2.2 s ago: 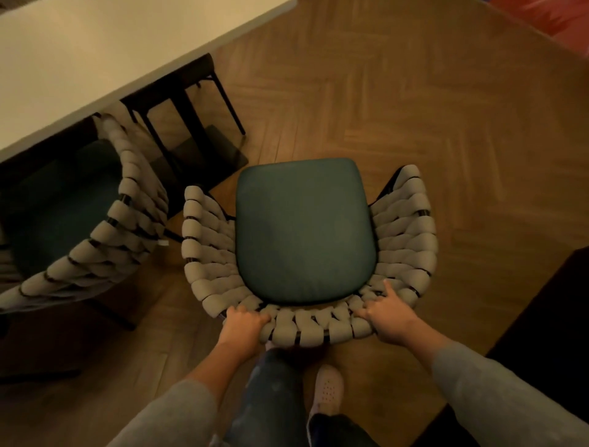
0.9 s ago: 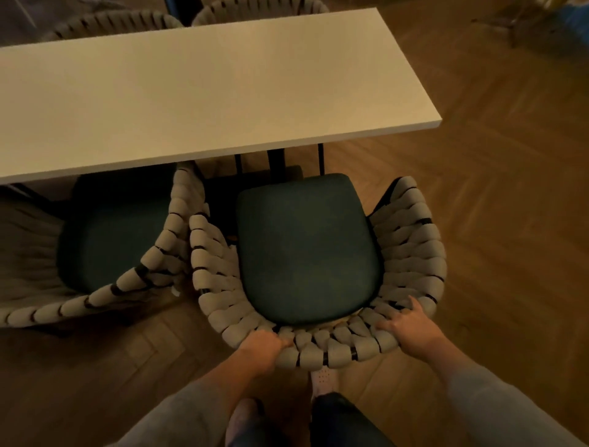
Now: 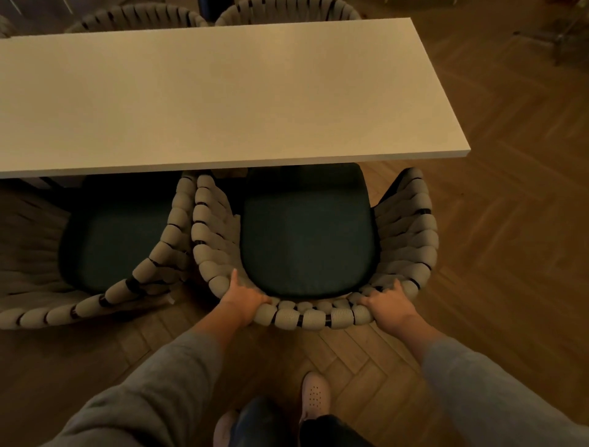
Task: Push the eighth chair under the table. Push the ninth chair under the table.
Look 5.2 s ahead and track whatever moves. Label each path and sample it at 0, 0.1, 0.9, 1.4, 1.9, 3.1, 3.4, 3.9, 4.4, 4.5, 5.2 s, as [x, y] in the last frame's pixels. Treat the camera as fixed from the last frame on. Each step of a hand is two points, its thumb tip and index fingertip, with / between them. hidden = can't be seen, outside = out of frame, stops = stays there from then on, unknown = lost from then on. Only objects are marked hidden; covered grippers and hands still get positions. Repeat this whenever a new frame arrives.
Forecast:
woven chair with green seat: [313, 241] [309, 239] [306, 226] [308, 224] [313, 224] [315, 193] stops
woven chair with dark gray seat: [287, 12] [287, 12] [287, 12] [287, 12] [287, 12] [287, 12] [287, 12] [287, 12] [287, 12] [287, 12] [303, 9]
left hand: [255, 311]/[269, 296] [244, 304]/[258, 287] [241, 287]/[256, 274] [244, 288]/[261, 271] [305, 283]/[293, 266] [425, 108]/[403, 101] [410, 80]/[388, 75] [414, 32]/[394, 31] [373, 11]/[356, 10] [366, 11]/[350, 12] [335, 4]/[334, 19]
right hand: [373, 307]/[355, 295] [366, 302]/[350, 292] [366, 282]/[352, 274] [368, 281]/[352, 273] [383, 284]/[365, 249] [477, 85]/[458, 67] [454, 66]/[433, 50] [441, 5]/outside outside outside outside

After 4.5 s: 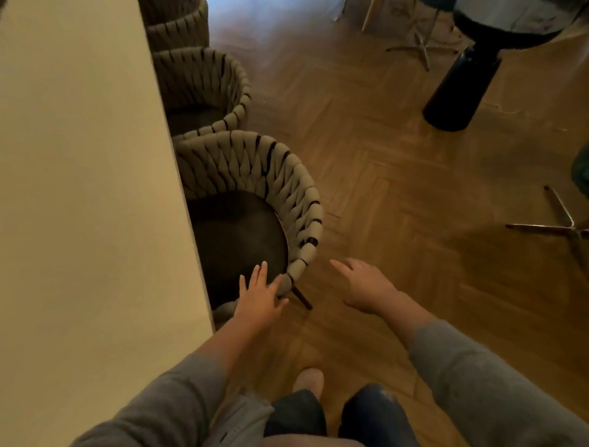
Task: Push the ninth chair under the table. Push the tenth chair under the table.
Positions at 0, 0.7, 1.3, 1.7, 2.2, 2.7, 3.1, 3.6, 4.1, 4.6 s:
woven chair with dark gray seat: [244, 226] [241, 218] [236, 223] [243, 227] [269, 241] [256, 252] [248, 255] [243, 264] [242, 271] [250, 309]
left hand: [286, 297]/[280, 271] [323, 241]/[303, 250] [317, 226]/[300, 231] [317, 228]/[306, 231] [356, 242]/[343, 243] [344, 250]/[331, 252] [338, 251]/[322, 251] [330, 259]/[315, 257] [340, 250]/[314, 255] [272, 137]/[245, 141]
right hand: [346, 292]/[331, 254] [349, 183]/[322, 170] [292, 160]/[278, 170] [285, 156]/[277, 168] [314, 166]/[311, 175] [303, 175]/[301, 186] [296, 176]/[293, 188] [292, 182]/[290, 191] [294, 179]/[284, 193] [276, 130]/[249, 127]

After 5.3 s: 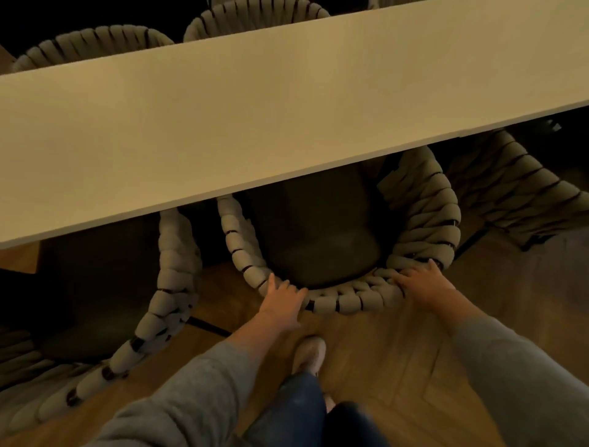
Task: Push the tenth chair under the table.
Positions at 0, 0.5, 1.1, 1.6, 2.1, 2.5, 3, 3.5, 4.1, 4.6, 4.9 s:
woven chair with dark gray seat: [333, 230] [327, 237] [325, 248] [329, 236] [326, 237] [322, 240] [292, 240] stops
woven chair with dark gray seat: [525, 180] [525, 180] [525, 180] [525, 180] [525, 180] [525, 180] [525, 180] [525, 180] [550, 170] [554, 181] [556, 195]
left hand: [301, 319]/[304, 285] [310, 304]/[309, 290] [322, 346]/[322, 328] [309, 312]/[315, 295] [298, 304]/[304, 286] [314, 318]/[307, 293] [455, 233]/[440, 212] outside/[580, 197] outside outside outside
right hand: [400, 293]/[385, 269] [417, 278]/[405, 276] [436, 312]/[417, 300] [423, 291]/[409, 285] [410, 282]/[400, 278] [415, 282]/[395, 267] [512, 255]/[513, 215] outside outside outside outside

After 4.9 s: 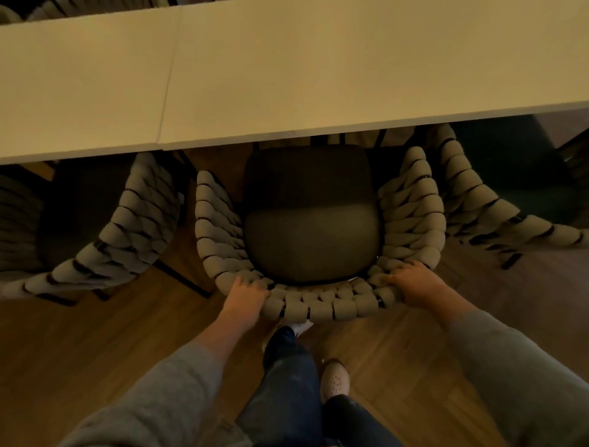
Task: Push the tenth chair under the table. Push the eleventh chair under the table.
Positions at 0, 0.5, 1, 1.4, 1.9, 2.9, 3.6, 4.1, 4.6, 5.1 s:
woven chair with dark gray seat: [318, 230] [313, 218] [312, 215] [312, 215] [289, 213] stops
woven chair with green seat: [520, 182] [520, 182] [520, 182] [520, 182] [520, 182] [551, 179] [572, 203] [574, 188] [568, 179] [563, 181]
left hand: [258, 304]/[269, 288] [250, 284]/[262, 270] [248, 269]/[262, 254] [250, 265]/[263, 253] [364, 250]/[338, 230] [545, 240]/[538, 226] [568, 278]/[561, 262] [569, 252]/[565, 242] [561, 234]/[556, 227] [559, 243]/[550, 230]
right hand: [397, 292]/[376, 278] [385, 272]/[367, 263] [381, 256]/[364, 249] [382, 254]/[367, 247] [420, 251]/[416, 206] outside outside outside outside outside

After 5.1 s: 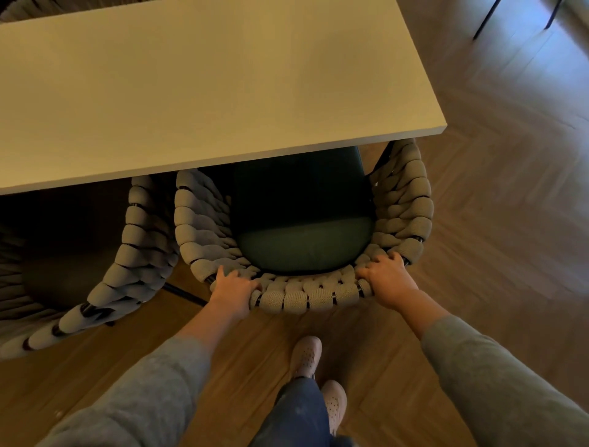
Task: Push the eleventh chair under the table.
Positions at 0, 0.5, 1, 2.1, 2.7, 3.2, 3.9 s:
woven chair with green seat: [304, 226] outside stops
left hand: [254, 304]/[262, 286] [359, 228]/[341, 219] [482, 158]/[462, 129] outside outside outside outside
right hand: [367, 286]/[356, 273] [417, 204]/[415, 185] [523, 144]/[511, 111] outside outside outside outside

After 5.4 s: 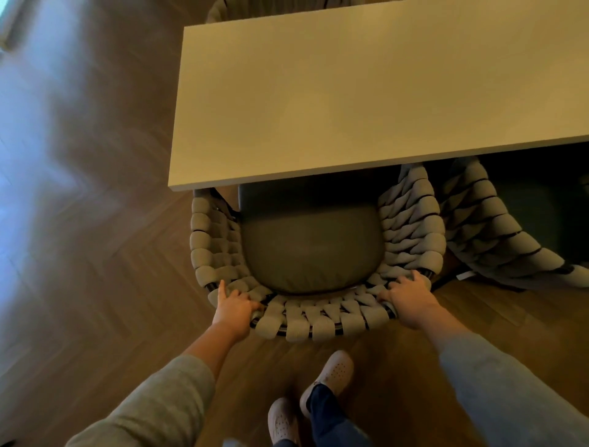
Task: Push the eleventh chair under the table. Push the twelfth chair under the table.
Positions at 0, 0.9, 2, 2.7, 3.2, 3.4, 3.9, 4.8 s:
woven chair with gray seat: [315, 249] [311, 238] [348, 236] [348, 236] [348, 236] [348, 236] [348, 236] hidden
woven chair with green seat: [525, 217] [525, 217] outside outside outside outside outside outside
left hand: [248, 317]/[265, 302] [309, 313]/[315, 286] outside outside outside outside outside outside
right hand: [395, 307]/[379, 292] [413, 305]/[404, 258] outside outside outside outside outside outside

